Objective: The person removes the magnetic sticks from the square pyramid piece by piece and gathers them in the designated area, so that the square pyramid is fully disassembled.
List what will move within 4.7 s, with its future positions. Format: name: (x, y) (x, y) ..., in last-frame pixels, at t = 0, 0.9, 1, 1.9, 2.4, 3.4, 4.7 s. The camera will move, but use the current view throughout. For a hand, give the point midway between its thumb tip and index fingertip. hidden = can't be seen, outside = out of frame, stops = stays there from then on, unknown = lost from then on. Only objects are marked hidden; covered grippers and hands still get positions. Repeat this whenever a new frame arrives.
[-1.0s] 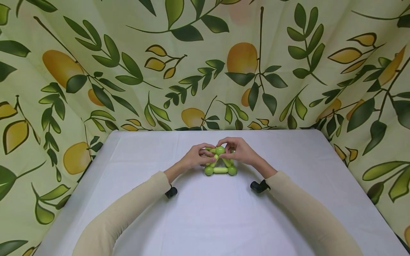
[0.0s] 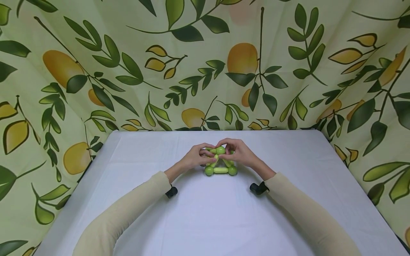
green magnetic ball: (220, 151) (221, 151) (221, 151) (221, 149) (221, 149) (221, 148) (267, 144)
right hand: (220, 153) (220, 153) (220, 153) (219, 153) (219, 151) (220, 150) (266, 145)

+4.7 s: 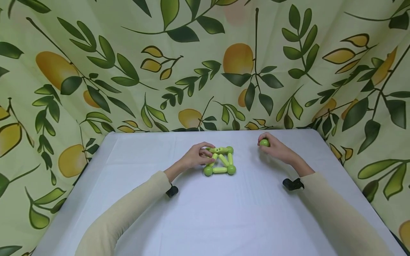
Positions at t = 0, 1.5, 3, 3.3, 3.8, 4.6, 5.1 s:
green magnetic ball: (264, 144) (288, 146) (254, 142) (256, 142) (257, 143) stops
right hand: (262, 145) (291, 147) (259, 143) (261, 139) (250, 147) (229, 150) (225, 152)

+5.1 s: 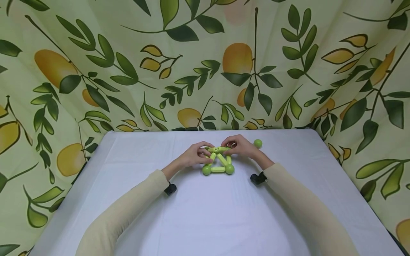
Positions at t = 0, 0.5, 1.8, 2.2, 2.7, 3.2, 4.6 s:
light green magnetic stick: (224, 149) (226, 144) (268, 136) (287, 144) (293, 146) stops
right hand: (224, 151) (227, 148) (271, 138) (290, 146) (298, 147) (297, 146) (242, 154)

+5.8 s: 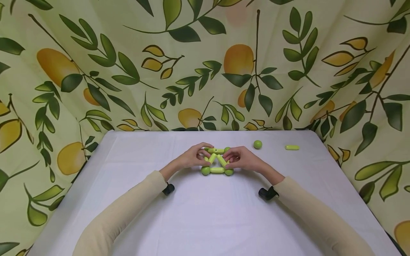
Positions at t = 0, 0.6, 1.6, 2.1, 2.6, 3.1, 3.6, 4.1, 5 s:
light green magnetic stick: (222, 161) (221, 161) (224, 161) (226, 161) (228, 160) (229, 159) (234, 153) (263, 152) (298, 156)
right hand: (226, 164) (225, 166) (226, 165) (228, 165) (228, 163) (229, 163) (235, 157) (268, 155) (304, 158)

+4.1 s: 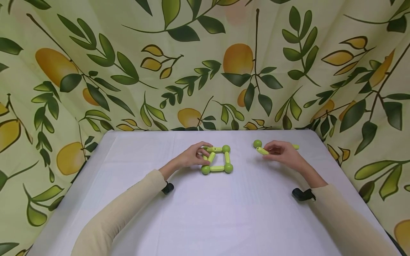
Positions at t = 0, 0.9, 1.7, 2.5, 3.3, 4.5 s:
light green magnetic stick: (263, 151) (298, 156) stops
left hand: (213, 156) (213, 156) (213, 156) (212, 155) (208, 165) (206, 156)
right hand: (267, 155) (304, 157) (303, 152) (248, 148) (233, 149) (222, 151)

